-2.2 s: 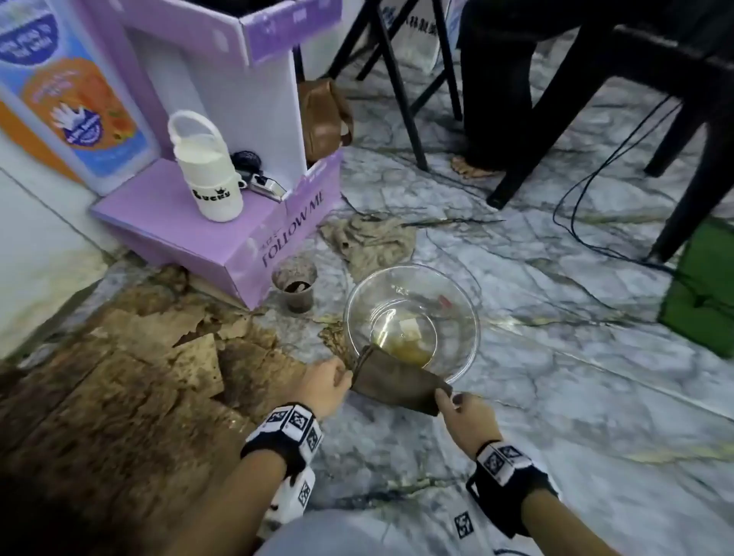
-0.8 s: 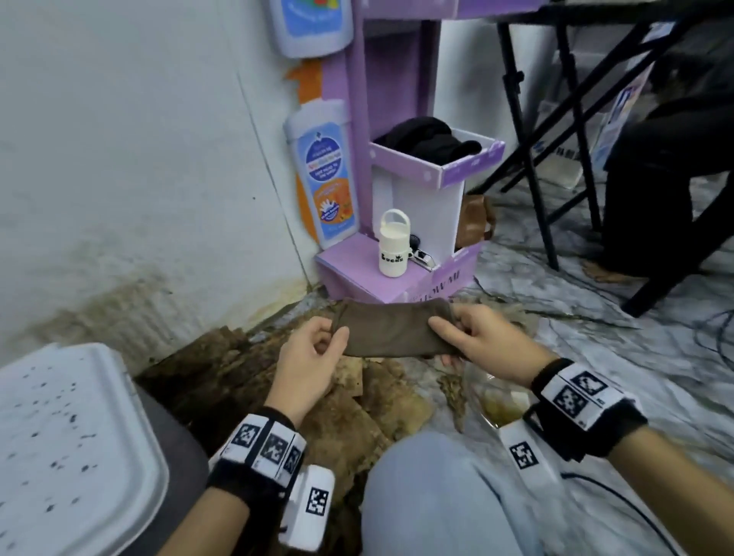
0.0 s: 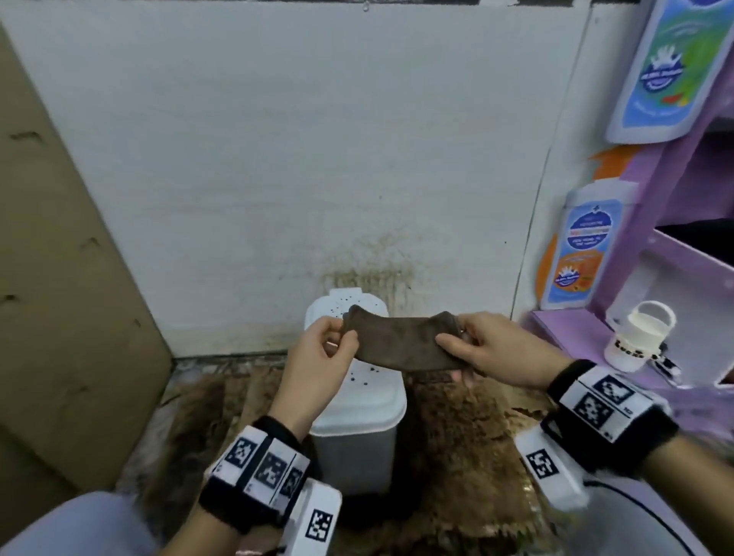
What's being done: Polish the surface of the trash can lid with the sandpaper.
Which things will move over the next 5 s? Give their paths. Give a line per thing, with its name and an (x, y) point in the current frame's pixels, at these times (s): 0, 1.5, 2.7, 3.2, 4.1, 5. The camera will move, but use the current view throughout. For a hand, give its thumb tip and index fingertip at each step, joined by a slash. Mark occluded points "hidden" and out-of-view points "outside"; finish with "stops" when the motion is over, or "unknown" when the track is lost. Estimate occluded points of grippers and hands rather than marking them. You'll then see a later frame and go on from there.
dark brown folded sandpaper: (404, 342) (368, 365) (371, 373) (368, 334) (370, 358) (364, 309)
left hand: (354, 329)/(356, 331) (328, 377)/(288, 344) (348, 412)/(307, 344) stops
right hand: (437, 338)/(447, 356) (353, 381)/(362, 346) (356, 392)/(362, 352) (356, 337)/(357, 310) (357, 364)/(353, 336) (356, 318)/(353, 309)

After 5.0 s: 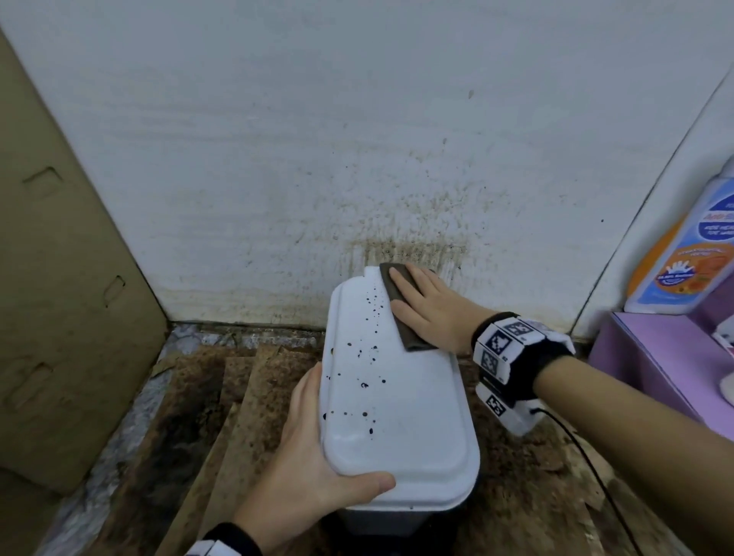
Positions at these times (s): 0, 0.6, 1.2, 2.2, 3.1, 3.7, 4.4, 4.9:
dark brown folded sandpaper: (414, 303) (423, 318) (437, 404) (432, 355) (412, 297) (431, 359) (431, 362) (421, 312)
right hand: (404, 315)/(397, 299) (414, 331)/(409, 319) (419, 411)/(413, 352) (410, 357)/(410, 313) (382, 286)/(396, 264) (411, 362)/(409, 317) (412, 364)/(403, 319) (403, 313)/(400, 279)

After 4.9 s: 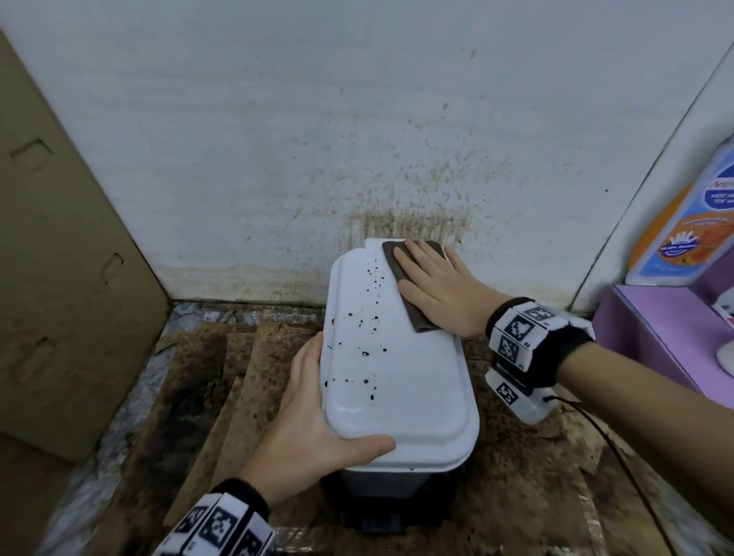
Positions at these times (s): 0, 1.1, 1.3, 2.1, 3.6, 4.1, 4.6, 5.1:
dark brown folded sandpaper: (421, 282) (417, 374) (393, 366) (364, 373) (371, 326) (376, 261) (367, 322) (372, 282)
left hand: (392, 451)/(331, 325) (356, 464)/(326, 334) (356, 465)/(327, 335) (353, 359)/(309, 293) (389, 331)/(366, 278) (387, 258)/(374, 225) (383, 333)/(379, 283) (387, 287)/(380, 247)
right hand: (403, 282)/(399, 249) (376, 385)/(383, 339) (342, 381)/(349, 336) (433, 368)/(447, 321) (444, 368)/(465, 317) stops

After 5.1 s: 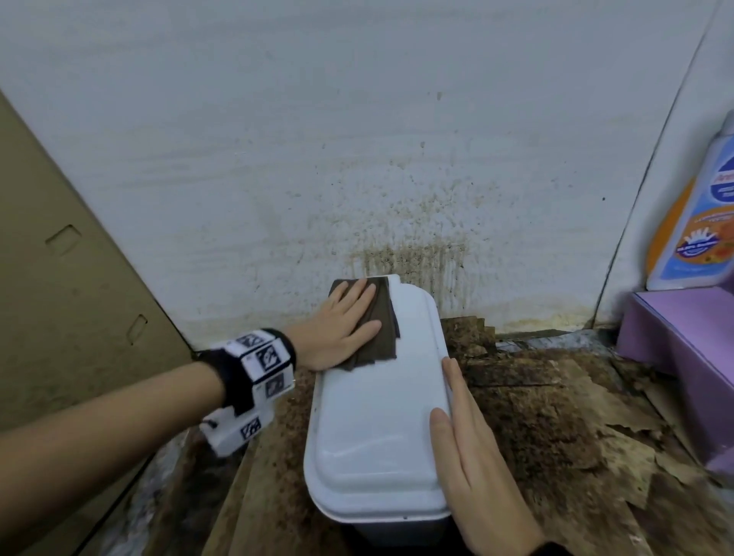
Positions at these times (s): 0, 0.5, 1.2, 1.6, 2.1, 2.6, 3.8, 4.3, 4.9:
dark brown folded sandpaper: (365, 321) (386, 307) (388, 412) (365, 327) (364, 309) (356, 348) (360, 374) (359, 379) (358, 432)
left hand: (378, 325)/(371, 286) (400, 304)/(387, 297) (407, 428)/(404, 362) (376, 329)/(367, 293) (371, 310)/(363, 276) (374, 359)/(348, 308) (380, 359)/(341, 318) (375, 366)/(337, 322) (372, 422)/(323, 357)
right hand: (433, 408)/(449, 353) (433, 407)/(453, 350) (428, 418)/(453, 356) (424, 414)/(455, 352) (430, 418)/(455, 353) stops

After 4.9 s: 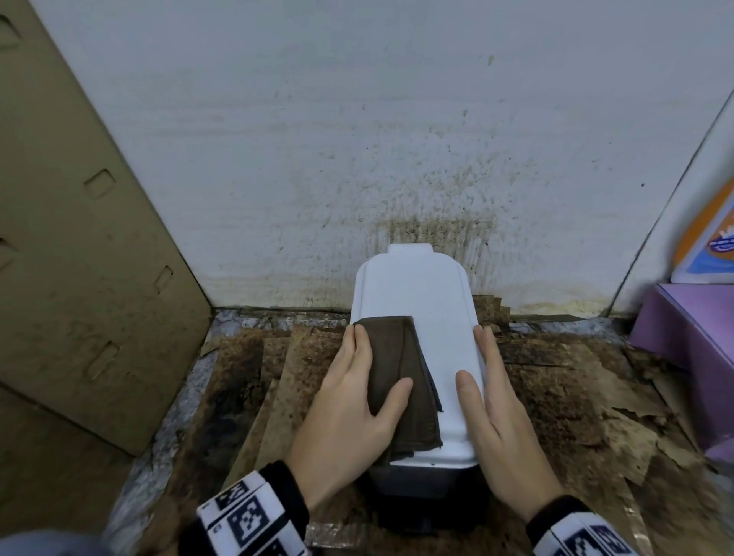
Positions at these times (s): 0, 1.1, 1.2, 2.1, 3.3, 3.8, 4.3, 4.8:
dark brown folded sandpaper: (392, 383) (390, 315) (390, 336) (458, 378) (464, 367) (486, 364) (483, 351) (473, 315)
left hand: (408, 375)/(361, 312) (407, 315)/(376, 267) (411, 333)/(373, 275) (499, 376)/(441, 322) (390, 366)/(377, 328) stops
right hand: (466, 376)/(485, 322) (464, 375)/(484, 321) (464, 375)/(484, 322) (526, 341)/(479, 321) (458, 355)/(484, 311) (492, 334)/(493, 306) (480, 326)/(478, 288) (466, 290)/(468, 259)

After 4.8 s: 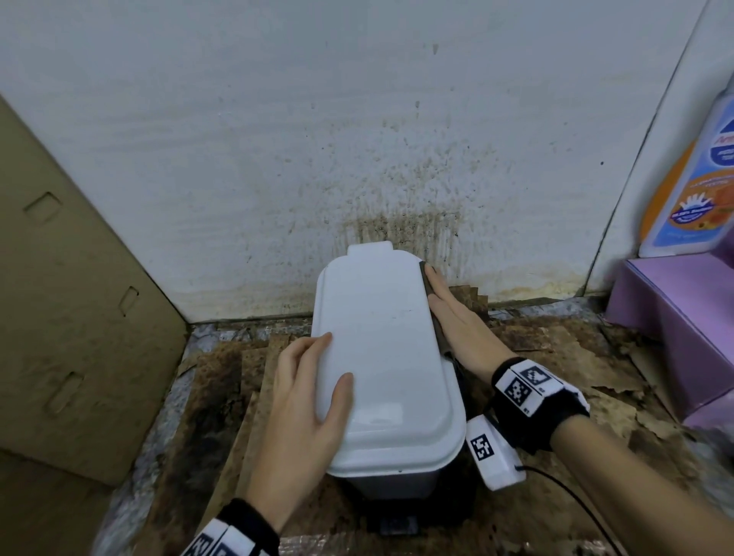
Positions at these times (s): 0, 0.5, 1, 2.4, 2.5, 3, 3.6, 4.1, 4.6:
dark brown folded sandpaper: (435, 312) (448, 396) (436, 312) (400, 350) (398, 348) (406, 336) (410, 321) (415, 350) (424, 388)
right hand: (425, 288)/(427, 255) (443, 371)/(443, 327) (423, 284)/(429, 255) (368, 358)/(363, 312) (370, 355)/(364, 307) (378, 341)/(375, 299) (390, 326)/(382, 285) (391, 349)/(394, 302) (400, 388)/(412, 330)

